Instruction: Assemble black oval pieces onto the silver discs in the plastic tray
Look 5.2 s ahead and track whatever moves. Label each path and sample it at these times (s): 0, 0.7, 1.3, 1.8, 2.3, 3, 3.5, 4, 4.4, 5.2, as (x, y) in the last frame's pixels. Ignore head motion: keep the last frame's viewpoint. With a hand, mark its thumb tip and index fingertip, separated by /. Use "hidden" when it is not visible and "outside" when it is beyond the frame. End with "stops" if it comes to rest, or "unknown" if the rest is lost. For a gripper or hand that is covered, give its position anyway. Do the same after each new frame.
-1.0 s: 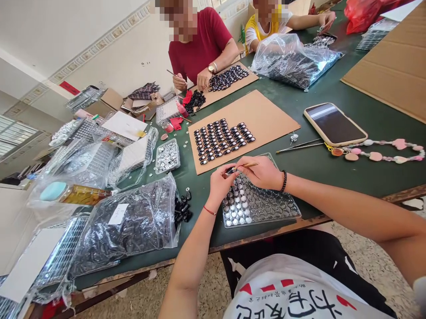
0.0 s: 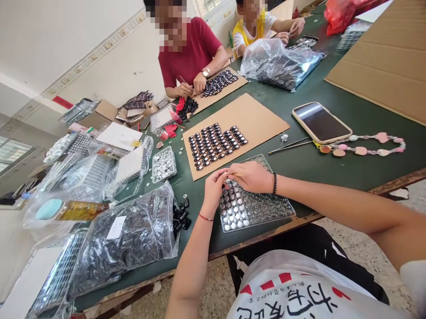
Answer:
thin wooden brush: (234, 175) (243, 150) (239, 155) (235, 160) (240, 148) (238, 169) (247, 154) (255, 146) (242, 164) (244, 155)
black oval piece: (224, 175) (212, 175) hidden hidden hidden hidden hidden hidden hidden hidden
black oval piece: hidden hidden hidden hidden hidden (221, 171) (216, 171) (196, 161) (217, 171) (211, 168)
left hand: (227, 173)/(230, 170) (213, 166)/(211, 165) (225, 123)/(223, 123) (226, 123)/(225, 125) (207, 135)/(208, 128) (218, 166)/(220, 159) (223, 165)/(226, 163) (198, 163)/(202, 161) (222, 167)/(226, 163) (213, 166)/(212, 165)
right hand: (230, 176)/(228, 176) (237, 149)/(237, 157) (233, 155)/(235, 162) (229, 162)/(232, 169) (235, 149)/(236, 158) (232, 176)/(235, 180) (239, 157)/(238, 158) (249, 146)/(244, 151) (236, 167)/(233, 168) (239, 156)/(235, 157)

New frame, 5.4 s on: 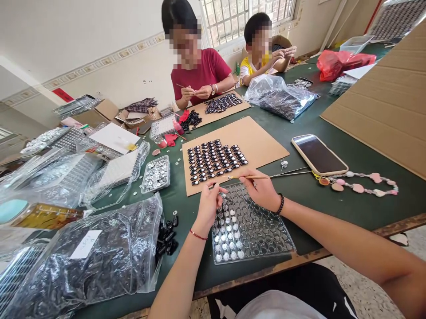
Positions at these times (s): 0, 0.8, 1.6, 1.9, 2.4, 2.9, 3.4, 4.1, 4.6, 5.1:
thin wooden brush: (250, 177) (245, 187) (245, 186) (240, 175) (237, 151) (232, 137) (233, 172) (239, 189) (245, 185) (247, 183)
black oval piece: (213, 185) (224, 190) (225, 193) (229, 194) (238, 160) (233, 144) hidden hidden hidden hidden
left hand: (220, 184)/(220, 182) (232, 193)/(230, 186) (234, 194)/(233, 189) (235, 195)/(235, 190) (223, 193)/(221, 185) (208, 188)/(211, 188) (211, 188)/(213, 186) (229, 196)/(232, 196) (224, 192)/(225, 199) (229, 199)/(230, 191)
right hand: (242, 178)/(238, 178) (238, 189)/(234, 191) (238, 187)/(235, 192) (236, 182)/(237, 185) (234, 164)/(234, 163) (233, 143)/(233, 144) (227, 176)/(232, 186) (233, 194)/(233, 195) (236, 191)/(235, 192) (239, 187)/(236, 187)

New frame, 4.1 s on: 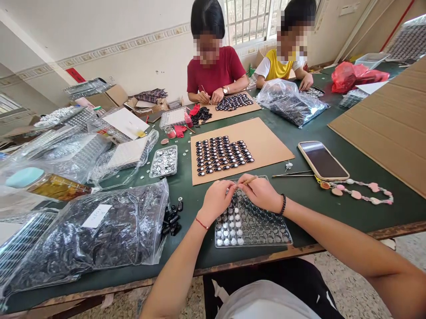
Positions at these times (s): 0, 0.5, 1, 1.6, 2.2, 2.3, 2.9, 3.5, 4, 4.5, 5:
thin wooden brush: (246, 182) (252, 179) (254, 176) (266, 172) (258, 179) (258, 179) (257, 180) (258, 178) (256, 179) (258, 177) (262, 172)
black oval piece: hidden hidden hidden hidden hidden hidden (183, 207) (203, 190) (222, 192) (225, 201) (231, 197)
black oval piece: hidden hidden hidden hidden hidden hidden hidden hidden (219, 201) (223, 206) (245, 227)
left hand: (236, 187)/(237, 189) (231, 184)/(230, 190) (236, 189)/(236, 183) (175, 171)/(166, 163) (185, 213)/(184, 214) (185, 213)/(184, 214) (178, 199)/(182, 201) (201, 181)/(201, 180) (225, 197)/(221, 185) (231, 191)/(233, 183) (238, 187)/(242, 187)
right hand: (240, 186)/(239, 187) (244, 183)/(241, 185) (248, 179)/(243, 180) (257, 173)/(252, 174) (248, 183)/(246, 183) (248, 183)/(246, 184) (247, 184)/(245, 185) (249, 180)/(247, 182) (250, 182)/(249, 185) (249, 181)/(247, 183) (252, 174)/(249, 177)

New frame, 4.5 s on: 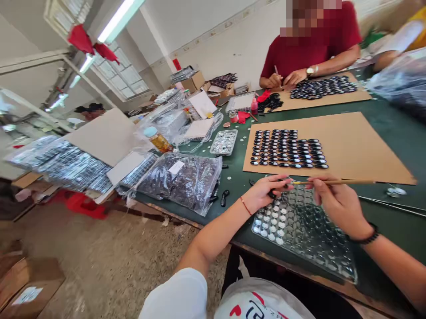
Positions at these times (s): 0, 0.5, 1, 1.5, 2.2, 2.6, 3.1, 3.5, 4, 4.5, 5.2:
thin wooden brush: (333, 182) (343, 178) (328, 187) (317, 190) (315, 173) (309, 176) (340, 181) (335, 193) (333, 193) (326, 191) (318, 185)
black oval piece: (274, 191) (285, 190) (288, 187) (285, 183) (286, 183) (288, 182) (289, 185) (288, 184) (289, 182) (288, 184) (282, 179)
black oval piece: (272, 195) (291, 224) stops
left hand: (286, 185)/(290, 177) (297, 183)/(301, 186) (299, 194)/(296, 188) (297, 189)/(298, 183) (298, 188)/(299, 184) (298, 186)/(299, 181) (300, 190)/(300, 183) (296, 188)/(296, 182) (301, 189)/(297, 181) (301, 190)/(299, 183) (291, 179)/(293, 178)
right hand: (316, 181)/(311, 184) (326, 176)/(317, 177) (313, 184)/(306, 187) (308, 189)/(302, 190) (309, 176)/(311, 187) (304, 181)/(300, 186) (329, 180)/(314, 184) (324, 190)/(312, 192) (318, 191)/(307, 189) (313, 190)/(306, 191) (315, 179)/(306, 188)

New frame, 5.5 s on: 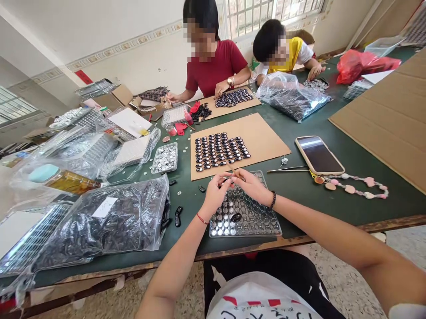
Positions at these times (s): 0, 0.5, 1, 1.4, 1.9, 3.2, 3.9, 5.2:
thin wooden brush: (234, 172) (237, 169) (232, 127) (226, 133) (230, 166) (241, 174) (248, 170) (242, 189)
black oval piece: (227, 181) (227, 179) (232, 138) hidden hidden hidden hidden hidden
black oval piece: (236, 218) (236, 218) (232, 213) hidden hidden (220, 183) (221, 179) (223, 186)
left hand: (231, 179)/(231, 177) (234, 185)/(227, 179) (240, 221)/(234, 212) (243, 226)/(236, 219) (206, 172)/(211, 172) (228, 182)/(226, 188) (226, 180)/(224, 175) (230, 190)/(227, 183)
right hand: (233, 176)/(234, 180) (233, 179)/(230, 178) (232, 137)/(232, 136) (229, 139)/(229, 139) (224, 169)/(226, 179) (236, 176)/(233, 179) (241, 170)/(237, 180) (236, 187)/(231, 187)

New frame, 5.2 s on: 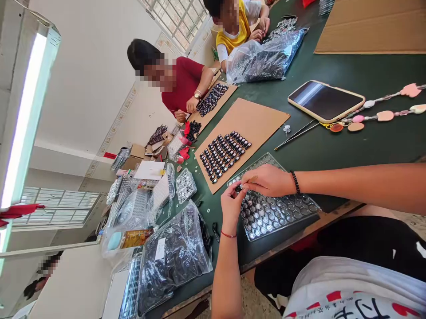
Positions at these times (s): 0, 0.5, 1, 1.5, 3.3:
thin wooden brush: (253, 184) (252, 187) (254, 190) (258, 179) (226, 121)
black oval piece: (238, 189) (239, 190) (240, 188) (246, 167) (232, 126)
left hand: (246, 189)/(241, 182) (248, 189)/(243, 183) (239, 187)/(243, 185) (233, 186)/(235, 185) (232, 193)/(230, 188)
right hand: (246, 186)/(243, 187) (248, 189)/(246, 189) (249, 194)/(246, 192) (243, 169)/(250, 179) (228, 126)/(232, 127)

